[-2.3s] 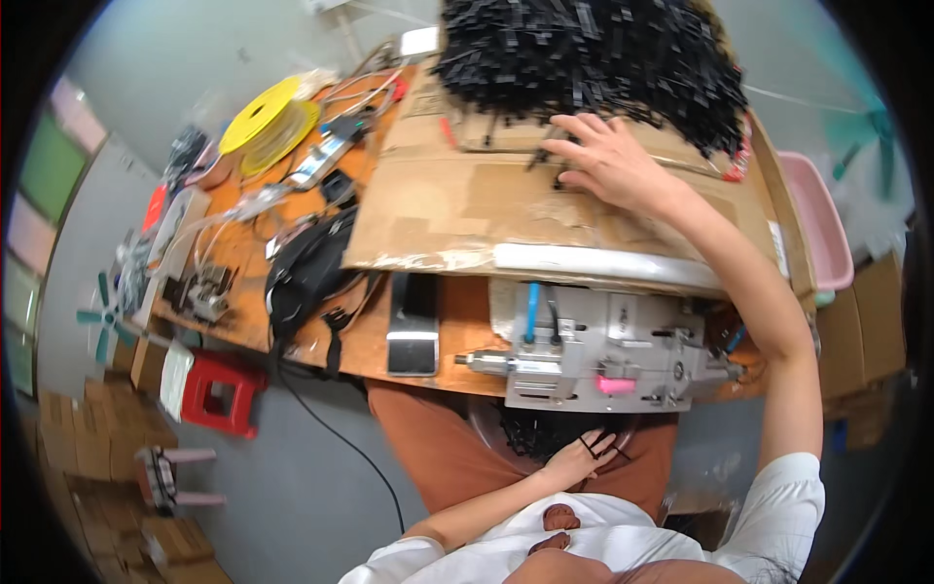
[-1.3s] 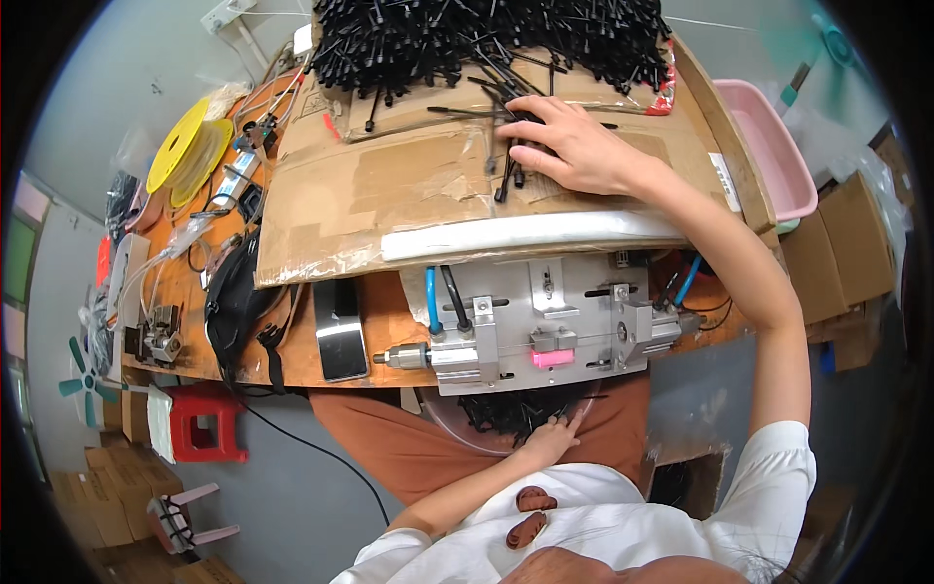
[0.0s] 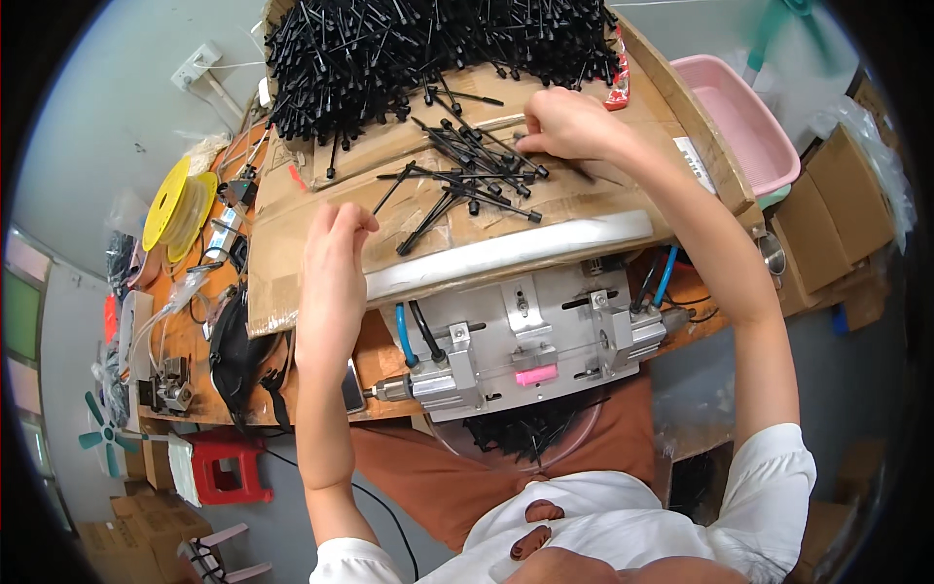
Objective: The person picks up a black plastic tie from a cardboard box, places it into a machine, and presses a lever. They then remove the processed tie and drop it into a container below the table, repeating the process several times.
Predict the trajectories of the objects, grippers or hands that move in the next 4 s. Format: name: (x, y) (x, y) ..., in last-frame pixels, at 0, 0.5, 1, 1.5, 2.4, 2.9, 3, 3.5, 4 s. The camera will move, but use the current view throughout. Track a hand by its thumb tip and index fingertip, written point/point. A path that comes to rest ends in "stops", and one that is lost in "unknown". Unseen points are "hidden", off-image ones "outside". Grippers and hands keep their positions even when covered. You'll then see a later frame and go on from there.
black plastic tie: (391, 191) (363, 169) (530, 353) (536, 378) hidden hidden hidden hidden hidden
black plastic tie: (562, 158) (499, 129) (683, 167) (566, 369) hidden hidden hidden hidden hidden
black plastic tie: hidden (496, 199) (496, 199) (496, 199) (480, 174) (538, 145) (551, 127) (628, 130) (697, 192)
black plastic tie: (426, 222) (426, 222) (426, 222) (426, 222) (409, 197) (411, 216) (418, 213) (465, 243) (527, 354)
left hand: (354, 238)/(361, 227) (365, 228)/(366, 170) (543, 416)/(538, 368) (533, 429)/(526, 380) (383, 210)/(387, 185) (378, 223)/(375, 210) (397, 212)/(398, 198) (472, 254)/(453, 234) (534, 421)/(535, 375)
right hand: (525, 145)/(542, 133) (529, 102)/(529, 100) (717, 202)/(694, 180) (566, 419)/(570, 373) (526, 191)/(524, 175) (585, 155)/(587, 142) (588, 156)/(591, 141) (640, 176)/(633, 155) (735, 212)/(711, 183)

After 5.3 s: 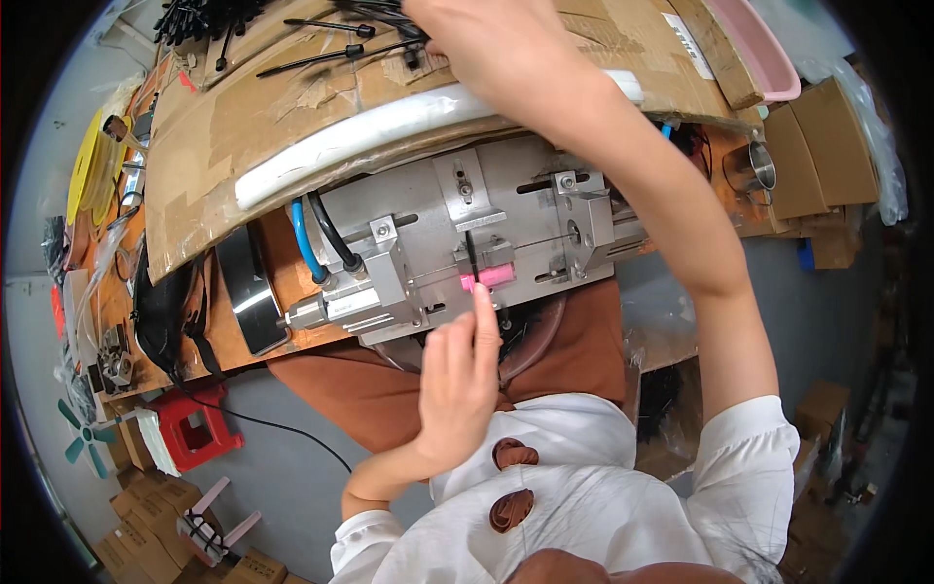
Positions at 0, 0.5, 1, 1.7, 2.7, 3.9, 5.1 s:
black plastic tie: (473, 263) (492, 252) (497, 274) hidden hidden hidden hidden
black plastic tie: hidden (550, 3) (544, 10) (666, 133) (491, 258) hidden hidden
black plastic tie: (309, 61) (309, 61) (316, 58) (483, 253) hidden hidden hidden
black plastic tie: hidden hidden hidden hidden hidden (613, 0) (500, 277)
black plastic tie: hidden hidden hidden hidden hidden (326, 99) (385, 193)
left hand: (477, 347)/(480, 289) (483, 335)/(493, 264) (336, 109)/(325, 88) (484, 342)/(490, 276) (431, 311)/(399, 229) (466, 348)/(466, 282) (408, 285)/(425, 227)
right hand: (442, 49)/(430, 26) (607, 34)/(603, 14) (579, 31)/(574, 22) (606, 235)/(621, 200) (508, 336)/(497, 277) (629, 32)/(607, 9) (542, 237)/(514, 175)

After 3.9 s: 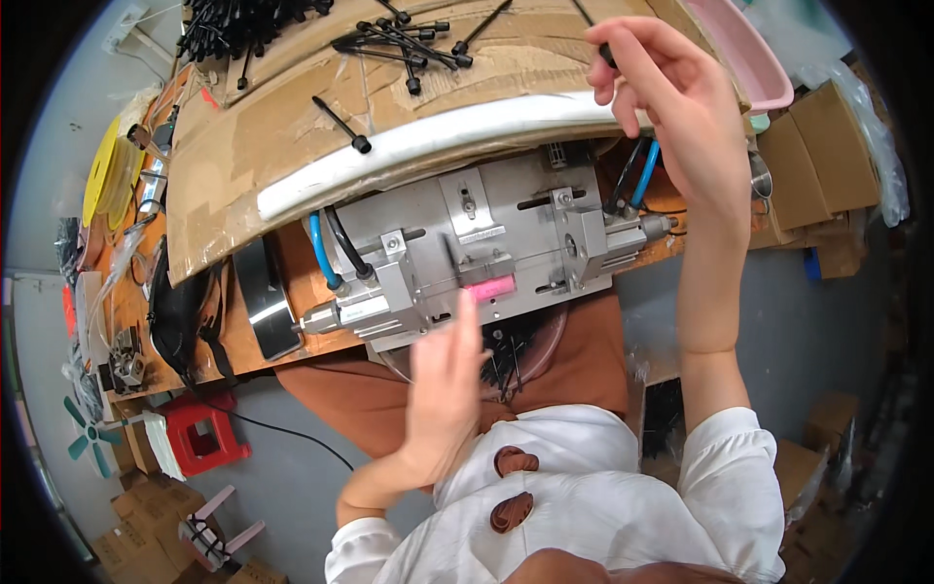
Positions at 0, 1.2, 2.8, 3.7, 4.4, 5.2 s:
black plastic tie: (591, 29) (499, 287) hidden hidden hidden hidden
black plastic tie: (341, 124) (395, 210) hidden hidden hidden hidden
black plastic tie: hidden hidden (432, 255) (489, 312) hidden hidden
black plastic tie: hidden hidden (433, 45) (490, 277) (495, 285) hidden
black plastic tie: hidden hidden hidden hidden (367, 114) (492, 264)
black plastic tie: hidden hidden hidden hidden (482, 42) (573, 261)
left hand: (470, 357)/(469, 292) (415, 295)/(430, 240) (445, 334)/(438, 272) (358, 37)/(385, 15) (320, 179)/(337, 149) (507, 341)/(495, 288)
right hand: (610, 56)/(590, 36) (539, 251)/(509, 193) (462, 38)/(459, 31) (513, 343)/(500, 292) (485, 20)/(464, 13) (565, 305)/(568, 258)

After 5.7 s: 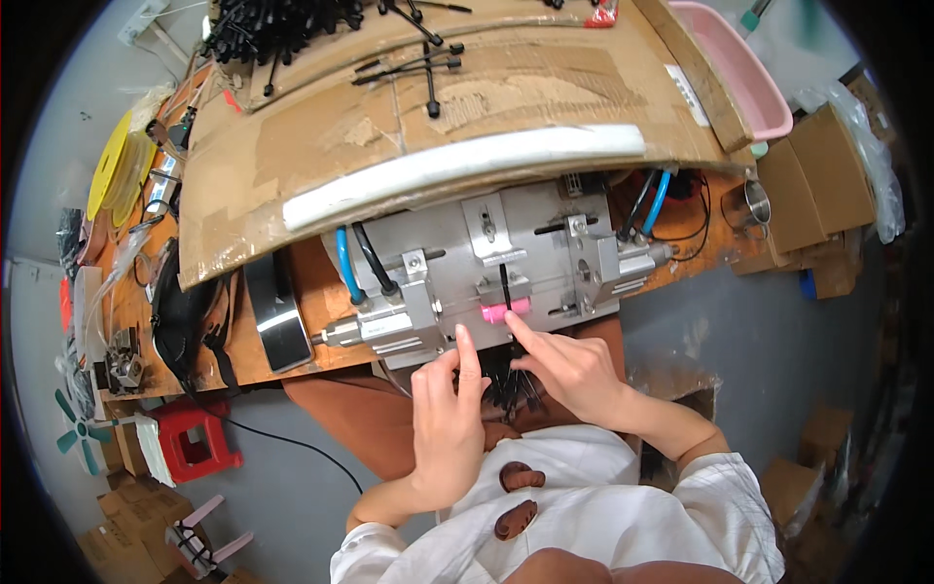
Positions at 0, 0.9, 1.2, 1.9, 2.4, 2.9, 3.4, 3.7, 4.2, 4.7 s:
black plastic tie: hidden (500, 24) (592, 14) (657, 165) (504, 296) (518, 305) hidden hidden hidden hidden
black plastic tie: hidden (402, 72) (420, 50) (498, 289) hidden hidden hidden hidden hidden hidden
black plastic tie: hidden hidden hidden (420, 107) (445, 115) (394, 240) (497, 290) (510, 322) hidden hidden
black plastic tie: hidden hidden (439, 97) (439, 97) (439, 97) (408, 104) (618, 125) (524, 309) (506, 309) hidden
black plastic tie: hidden (366, 48) (366, 48) (366, 48) (366, 48) (366, 48) (366, 48) (366, 48) (336, 69) (498, 288)
black plastic tie: hidden (463, 70) (463, 70) (463, 70) (463, 70) (463, 70) (463, 70) (463, 70) (463, 70) (501, 189)
left hand: (469, 382)/(463, 323) (448, 150)/(439, 128) (416, 153)/(411, 124) (511, 362)/(510, 301) (367, 146)/(376, 131) (409, 322)/(394, 244) (499, 366)/(505, 305) (353, 127)/(372, 93) (328, 97)/(348, 50) (503, 371)/(512, 316)
right hand: (523, 362)/(512, 312) (535, 69)/(528, 62) (604, 47)/(590, 32) (626, 261)/(640, 220) (512, 365)/(506, 312) (434, 94)/(429, 89) (603, 214)/(605, 187) (534, 367)/(533, 320) (518, 238)/(525, 179) (551, 47)/(533, 46)

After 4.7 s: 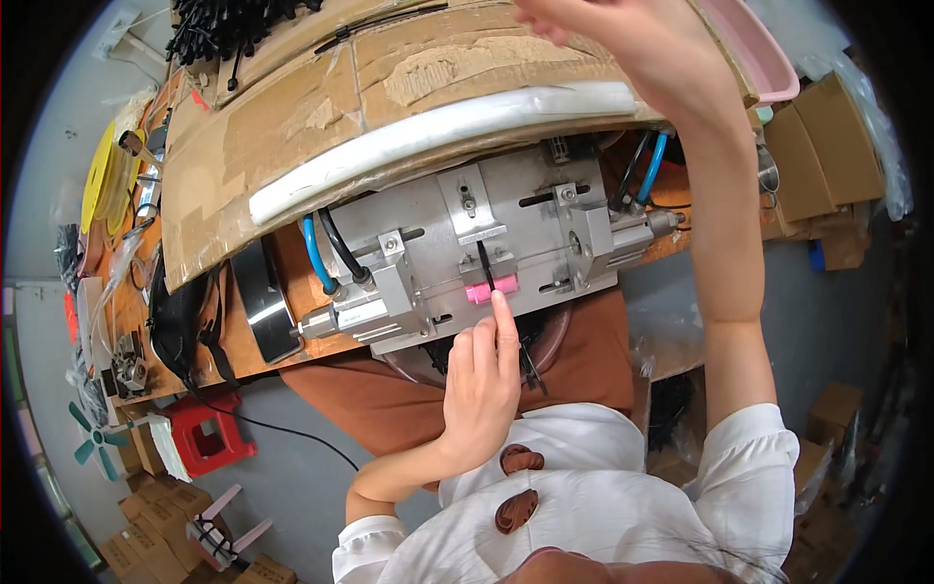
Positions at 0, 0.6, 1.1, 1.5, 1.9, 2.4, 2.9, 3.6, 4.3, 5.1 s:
black plastic tie: (486, 266) (501, 296) hidden hidden hidden hidden hidden hidden hidden hidden
black plastic tie: (474, 162) (517, 278) (492, 274) hidden hidden hidden hidden hidden hidden hidden
black plastic tie: (394, 19) (394, 19) outside (479, 273) (490, 262) hidden hidden hidden hidden hidden
bunch of black plastic ties: hidden hidden hidden hidden hidden hidden hidden outside (395, 23) (412, 19)
black plastic tie: hidden hidden hidden hidden hidden hidden hidden hidden (337, 80) (370, 86)
left hand: (495, 353)/(499, 295) (367, 126)/(391, 82) (358, 45)/(377, 14) (504, 343)/(486, 296) (502, 340)/(497, 284) (555, 376)/(551, 369) (557, 362)/(554, 359) (554, 371)/(549, 372) unknown
right hand: (509, 4)/(493, 6) (527, 347)/(524, 293) (507, 350)/(504, 290) (559, 322)/(567, 282) (577, 317)/(581, 286) (525, 125)/(502, 75) outside outside (496, 36)/(435, 29) (431, 16)/(420, 12)

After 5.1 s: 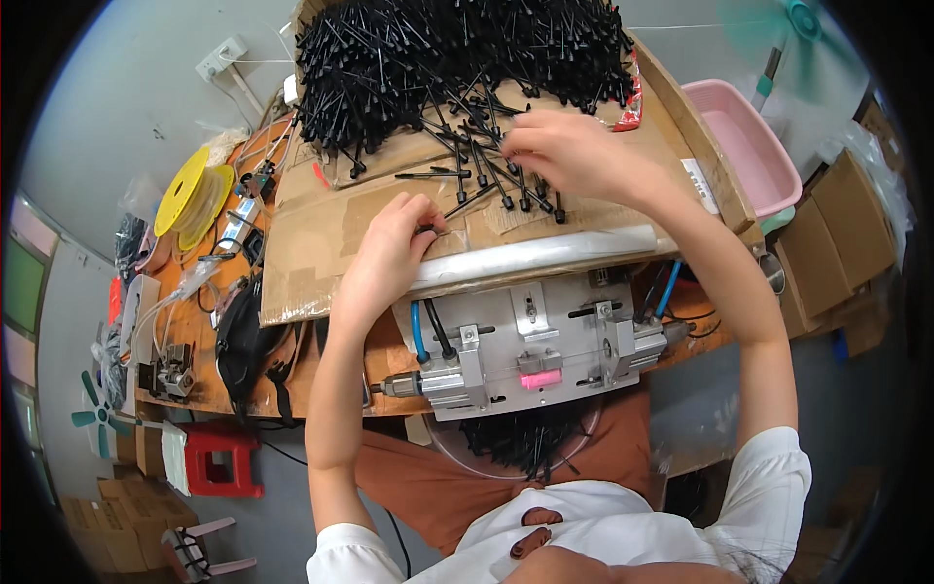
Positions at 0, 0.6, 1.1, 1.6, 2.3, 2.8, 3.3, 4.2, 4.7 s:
black plastic tie: (464, 204) (446, 280) (536, 358) (540, 391) hidden hidden hidden hidden hidden
black plastic tie: (499, 150) (541, 91) (701, 199) (548, 370) (561, 399) hidden hidden hidden hidden
black plastic tie: hidden hidden hidden hidden hidden (528, 195) (471, 221) (538, 360) (542, 390)
black plastic tie: hidden hidden hidden hidden hidden hidden hidden (724, 165) (554, 373)
left hand: (428, 237)/(432, 224) (453, 356)/(453, 293) (546, 421)/(543, 376) (518, 438)/(510, 387) (497, 325)/(505, 280) (534, 179)/(534, 166) (454, 271)/(465, 254) (532, 431)/(542, 379) (517, 439)/(517, 384)
right hand: (518, 158)/(510, 152) (543, 105)/(538, 90) (709, 257)/(700, 223) (554, 434)/(551, 389) (749, 506)/(664, 523) (788, 519)/(734, 542) (562, 172)/(564, 163) (754, 184)/(720, 151) (559, 428)/(559, 386)

